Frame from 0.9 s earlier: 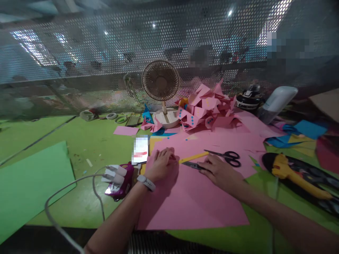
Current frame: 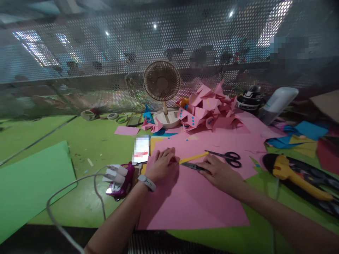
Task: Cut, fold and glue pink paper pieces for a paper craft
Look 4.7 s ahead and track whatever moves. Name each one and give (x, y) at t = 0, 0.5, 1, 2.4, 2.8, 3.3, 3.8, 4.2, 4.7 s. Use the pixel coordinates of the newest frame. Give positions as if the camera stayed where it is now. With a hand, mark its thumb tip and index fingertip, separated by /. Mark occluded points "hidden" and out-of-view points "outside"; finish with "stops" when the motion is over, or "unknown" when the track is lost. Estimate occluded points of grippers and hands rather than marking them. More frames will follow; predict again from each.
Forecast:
red and black utility knife: (197, 167) (196, 167) (196, 168) (196, 168) (197, 166) (199, 167) (200, 165) (208, 155) (208, 156)
yellow paper strip: (193, 157) (192, 159) (190, 163) (190, 162) (191, 161) (191, 160) (187, 152) (184, 146) (196, 158)
left hand: (175, 163)/(176, 162) (174, 165)/(176, 162) (175, 164)/(176, 160) (174, 164)/(176, 160) (178, 166)/(180, 159) (181, 163)/(182, 158) unknown
right hand: (202, 170)/(196, 166) (201, 171)/(196, 166) (201, 171)/(196, 167) (200, 171)/(195, 166) (201, 169)/(195, 164) (202, 168)/(197, 163) (205, 165)/(199, 160) (212, 154)/(208, 147) (205, 165)/(204, 169)

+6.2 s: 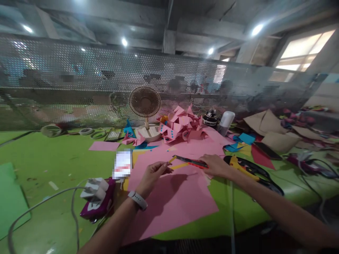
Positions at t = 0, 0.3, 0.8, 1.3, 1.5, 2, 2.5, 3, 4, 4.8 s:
red and black utility knife: (193, 162) (188, 153) stops
black scissors: (198, 165) (198, 165) (199, 162) (204, 165) (205, 162) (188, 155) (188, 157) (196, 147) (184, 172) (186, 171)
yellow paper strip: (172, 161) (169, 160) (167, 160) (159, 176) (155, 180) (157, 173) (169, 164) (166, 170) (162, 175) (162, 177)
yellow paper strip: (180, 167) (180, 167) (180, 167) (180, 167) (180, 167) (170, 153) (174, 153) (175, 159) stops
left hand: (168, 164)/(172, 165) (167, 163)/(169, 166) (166, 163)/(167, 165) (165, 163)/(167, 164) (164, 162)/(166, 163) (163, 160)/(163, 164) (170, 163)/(171, 167) stops
right hand: (205, 169)/(199, 163) (202, 155)/(196, 149) (206, 168)/(205, 163) (213, 169)/(211, 167) (212, 167)/(211, 165) (188, 160)/(188, 161) (190, 160)/(190, 165) (198, 150)/(197, 155) (186, 179)/(189, 180) (186, 181)/(189, 179)

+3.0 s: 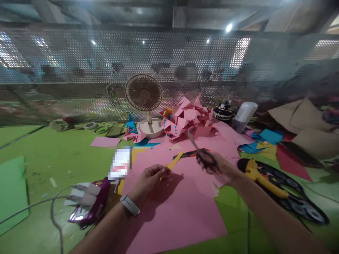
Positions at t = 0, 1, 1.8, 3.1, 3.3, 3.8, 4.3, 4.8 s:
black scissors: (200, 152) (183, 180) (183, 181) (183, 181) stops
yellow paper strip: (162, 176) (157, 184) (157, 186) (156, 188) stops
right hand: (203, 155)/(202, 161) (186, 189)/(191, 189) (186, 194)/(190, 189) (186, 192)/(192, 189) (186, 189)/(193, 187) stops

